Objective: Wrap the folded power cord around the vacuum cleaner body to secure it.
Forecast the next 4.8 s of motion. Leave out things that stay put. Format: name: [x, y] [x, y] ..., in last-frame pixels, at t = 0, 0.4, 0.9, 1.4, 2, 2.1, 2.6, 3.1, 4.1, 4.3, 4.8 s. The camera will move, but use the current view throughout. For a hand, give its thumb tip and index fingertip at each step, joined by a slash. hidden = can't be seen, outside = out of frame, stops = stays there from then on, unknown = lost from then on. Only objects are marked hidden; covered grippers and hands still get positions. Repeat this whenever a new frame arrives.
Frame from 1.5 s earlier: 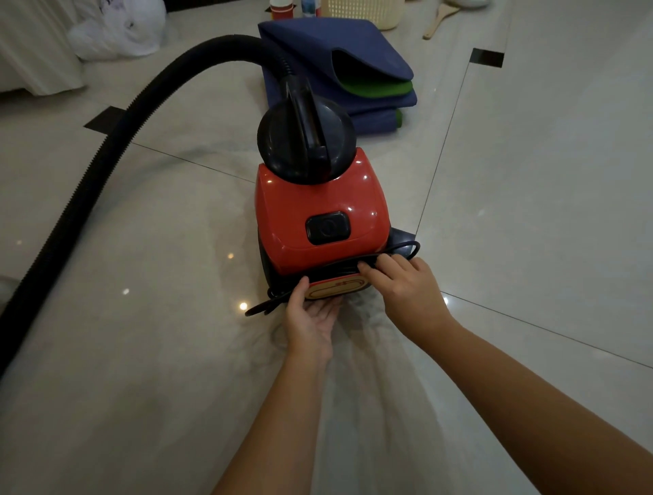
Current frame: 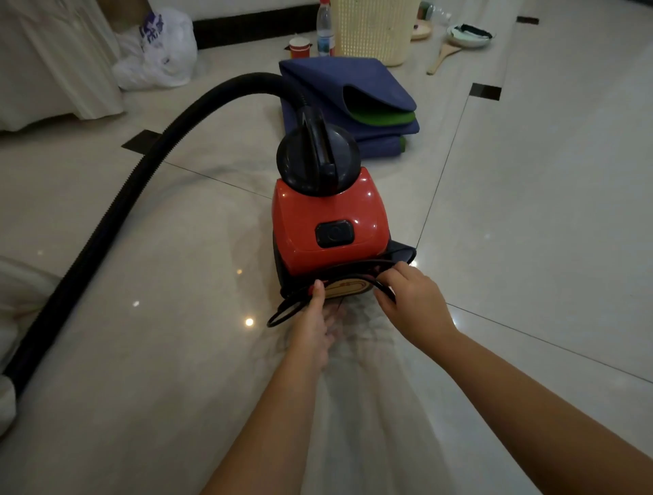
left hand: [323, 280]/[329, 290] [304, 292]/[314, 298] [307, 288]/[310, 285] [310, 277]/[313, 281] [312, 276]/[310, 282] [313, 277]/[312, 283] [314, 280]/[312, 284] [313, 280]/[314, 283] [314, 283]/[313, 284] [310, 280]/[313, 284] [308, 275]/[320, 288]
right hand: [376, 295]/[380, 286] [375, 293]/[368, 293] [380, 281]/[371, 285] [383, 273]/[378, 279] [367, 267]/[369, 281] [367, 266]/[366, 277] [370, 260]/[368, 268] [367, 257]/[362, 275] [372, 266]/[365, 272] [378, 260]/[372, 282] [376, 270]/[397, 268]

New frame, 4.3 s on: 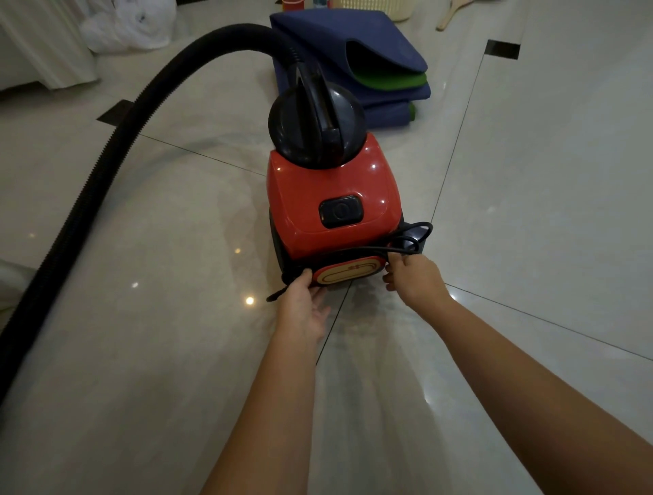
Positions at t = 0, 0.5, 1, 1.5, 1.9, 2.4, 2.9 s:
left hand: [315, 271]/[317, 273] [313, 266]/[326, 279] [306, 272]/[324, 287] [306, 265]/[327, 288] [308, 268]/[321, 274] [313, 277]/[314, 270] [317, 268]/[335, 275]
right hand: [392, 247]/[383, 271] [391, 260]/[414, 257] [397, 250]/[400, 241] [391, 271]/[395, 264] [389, 246]/[386, 254] [385, 248]/[384, 262] [384, 251]/[382, 253]

